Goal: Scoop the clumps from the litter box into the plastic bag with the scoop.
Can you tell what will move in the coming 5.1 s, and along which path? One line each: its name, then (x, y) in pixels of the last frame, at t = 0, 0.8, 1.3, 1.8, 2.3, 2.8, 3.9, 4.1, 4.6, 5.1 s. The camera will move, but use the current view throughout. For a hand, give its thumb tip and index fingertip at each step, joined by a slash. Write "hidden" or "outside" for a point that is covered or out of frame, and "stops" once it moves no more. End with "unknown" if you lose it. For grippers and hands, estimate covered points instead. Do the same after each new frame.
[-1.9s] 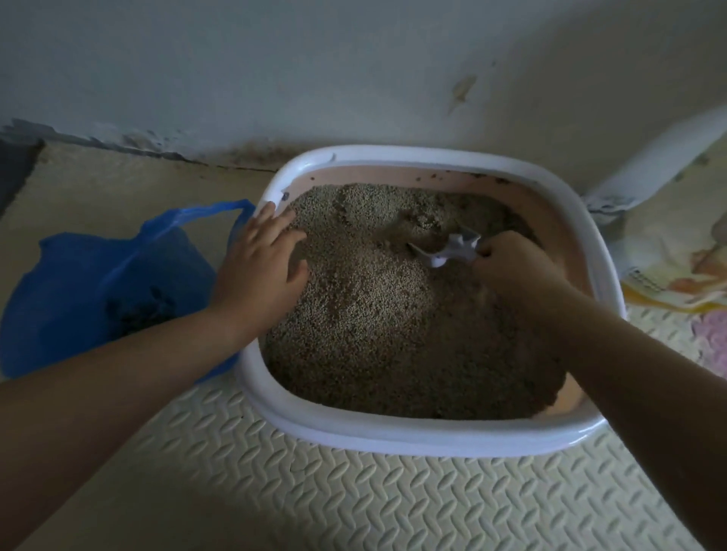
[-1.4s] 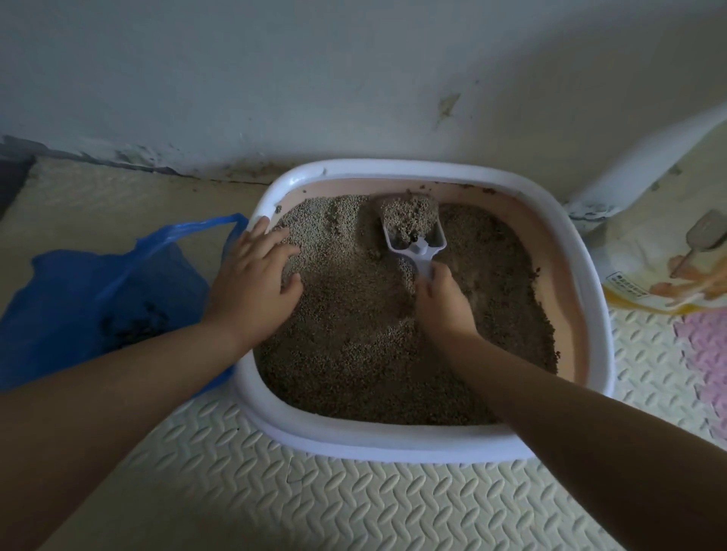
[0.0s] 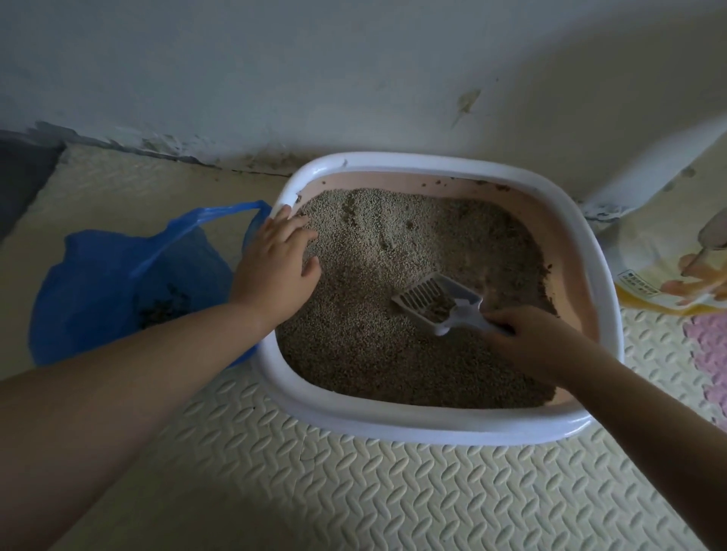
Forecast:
gray slotted litter scoop: (450, 309) (361, 233) (424, 264) (438, 256) (435, 260) (430, 264) (424, 271) (400, 258) (349, 232) (400, 231)
left hand: (312, 253)/(314, 232) (307, 246)/(314, 226) (306, 245)/(313, 224) (305, 246)/(310, 224) (305, 246)/(310, 222) (305, 245)/(310, 221) (306, 245)/(309, 221) (303, 244)/(308, 220) stops
right hand: (482, 329)/(482, 340) (371, 261)/(370, 265) (445, 307)/(442, 284) (464, 309)/(455, 292) (465, 318)/(455, 290) (468, 317)/(458, 290) (461, 319)/(448, 307) (431, 287)/(436, 303) (364, 253)/(362, 259) (425, 279)/(422, 263)

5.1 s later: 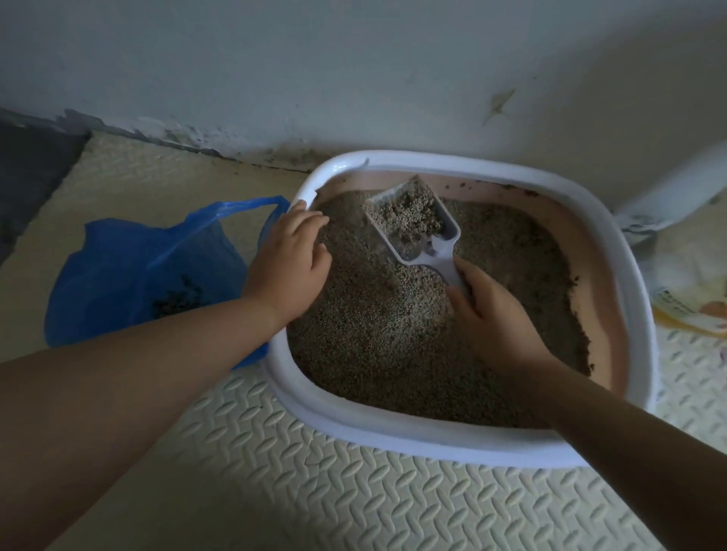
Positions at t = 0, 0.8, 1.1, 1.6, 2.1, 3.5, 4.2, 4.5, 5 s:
gray slotted litter scoop: (423, 234) (487, 287) (536, 294) (518, 262) (512, 249) (515, 263) (507, 281) (481, 244) (489, 236)
left hand: (319, 240)/(324, 215) (322, 251)/(324, 219) (326, 261)/(326, 221) (334, 259)/(333, 219) stops
right hand: (447, 287)/(443, 269) (501, 339)/(499, 317) (540, 331)/(536, 329) (528, 285)/(529, 284) (503, 289)/(504, 287) (520, 326)/(525, 294) (520, 317)/(510, 321) (496, 272)/(490, 268) (494, 281)/(493, 272)

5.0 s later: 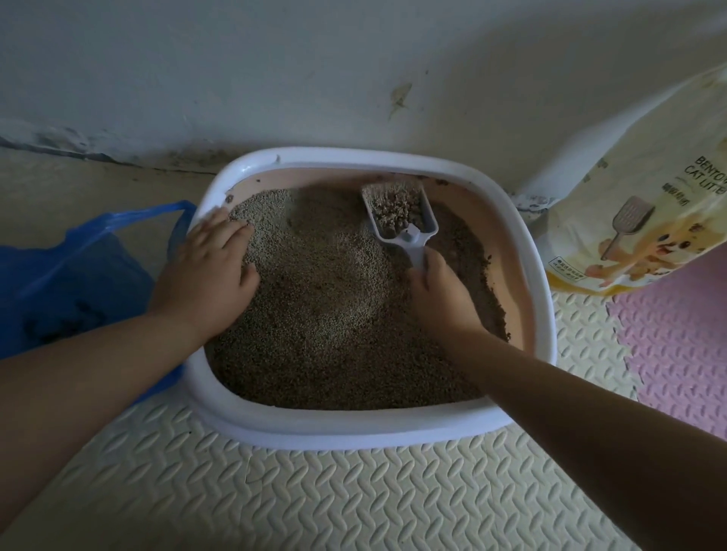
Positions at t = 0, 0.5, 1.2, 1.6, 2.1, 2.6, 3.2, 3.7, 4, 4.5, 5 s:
gray slotted litter scoop: (404, 225) (398, 255) (391, 265) (378, 259) (232, 289) (85, 316) outside (51, 319) (202, 279) (376, 303) (306, 292)
blue plastic bag: (68, 295) (68, 295) (68, 295) (68, 295) (68, 295) (35, 342) (25, 334) (53, 328) (34, 309) stops
left hand: (248, 262)/(247, 223) (249, 261)/(247, 224) (249, 261)/(247, 224) (250, 251)/(252, 214) (78, 314)/(70, 264) outside outside outside (81, 288)/(78, 236) (230, 266)/(207, 215) (219, 266)/(207, 213)
right hand: (414, 268)/(413, 259) (427, 312)/(430, 276) (438, 308)/(423, 280) (425, 306)/(418, 287) (305, 320)/(284, 308) (149, 312)/(145, 303) (99, 306)/(28, 278) (139, 319)/(102, 311) (288, 300)/(259, 281) (421, 297)/(410, 297) (330, 290)/(343, 307)

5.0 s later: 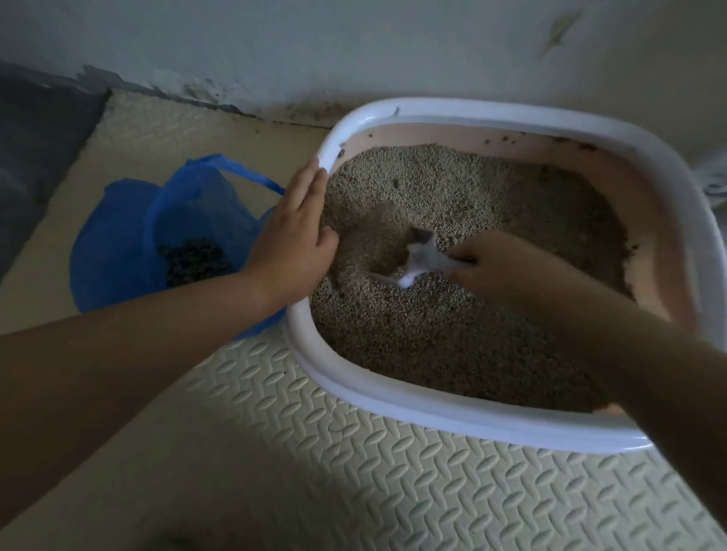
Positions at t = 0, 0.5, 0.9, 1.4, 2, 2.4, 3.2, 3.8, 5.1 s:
gray slotted litter scoop: (409, 259) (391, 217) (504, 244) (603, 267) (573, 262) (591, 291) (586, 326) (575, 259) (680, 280)
left hand: (327, 221)/(322, 166) (326, 222)/(323, 166) (330, 223)/(323, 172) (347, 243)/(344, 194) (348, 249)/(343, 197) (353, 255)/(351, 196) (470, 364)/(471, 329) (464, 359)/(466, 333) (464, 355)/(474, 325)
right hand: (436, 260)/(445, 281) (421, 253)/(437, 258) (557, 305)/(577, 319) (667, 352)/(685, 376) (619, 351)/(636, 374) (605, 361)/(608, 393) (604, 365)/(612, 390) (585, 287)/(590, 308) (702, 368)/(699, 403)

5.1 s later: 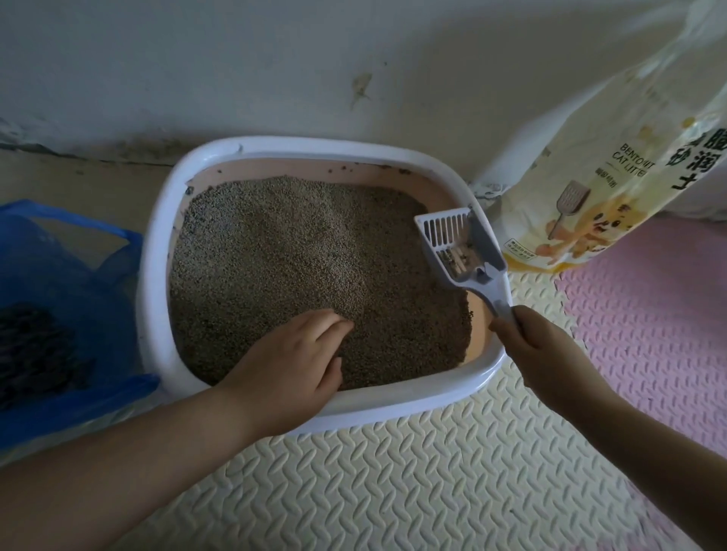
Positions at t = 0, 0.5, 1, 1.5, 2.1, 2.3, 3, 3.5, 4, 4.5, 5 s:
gray slotted litter scoop: (469, 260) (449, 268) (405, 322) (314, 235) (351, 243) (349, 273) (339, 271) (333, 266) (334, 276) (347, 289) (361, 296)
left hand: (339, 354)/(345, 327) (339, 356)/(345, 327) (214, 278)/(200, 243) (193, 269)/(174, 213) (191, 273)/(171, 211) (191, 274)/(172, 214) (190, 270)/(173, 209) (191, 271)/(171, 211) (190, 272)/(173, 213) (190, 272)/(167, 219) (182, 310)/(171, 255)
right hand: (493, 317)/(497, 342) (481, 325)/(494, 345) (442, 334)/(457, 350) (341, 255)/(348, 270) (383, 285)/(402, 296) (394, 314)/(410, 321) (391, 313)/(411, 319) (390, 309)/(405, 313) (389, 313)/(387, 290) (400, 302)/(386, 283) (403, 287)/(399, 286)

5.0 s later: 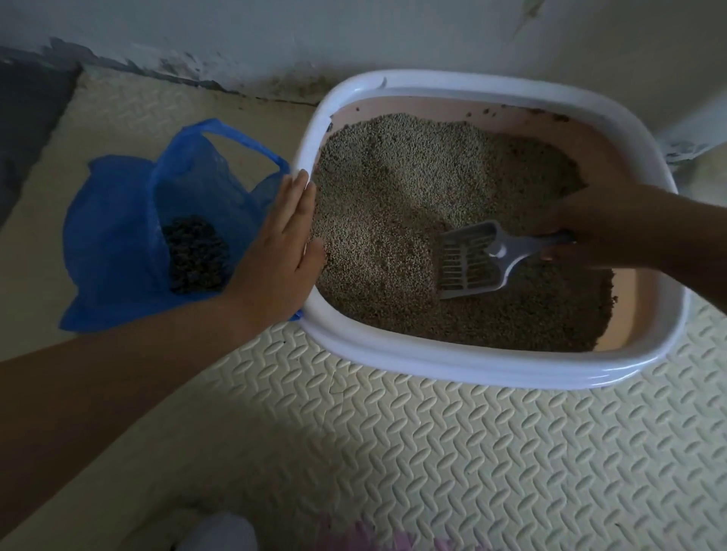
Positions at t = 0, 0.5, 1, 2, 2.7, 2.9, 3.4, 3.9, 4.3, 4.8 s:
gray slotted litter scoop: (485, 255) (370, 258) (430, 207) (475, 208) (469, 229) (464, 237) (428, 220) (238, 221) (178, 205) (200, 229)
left hand: (318, 236)/(314, 184) (312, 232)/(313, 181) (313, 234)/(313, 182) (316, 235)/(312, 180) (315, 235)/(312, 181) (319, 235)/(313, 181) (280, 223)/(271, 165) (159, 252)/(130, 182) (155, 261)/(127, 182) (154, 261)/(122, 176)
right hand: (539, 252)/(532, 250) (409, 259)/(402, 254) (474, 244)/(467, 217) (538, 259)/(526, 226) (534, 272)/(525, 239) (533, 278)/(525, 244) (500, 258)/(486, 224) (299, 219)/(286, 206) (255, 194)/(218, 182) (300, 244)/(245, 215)

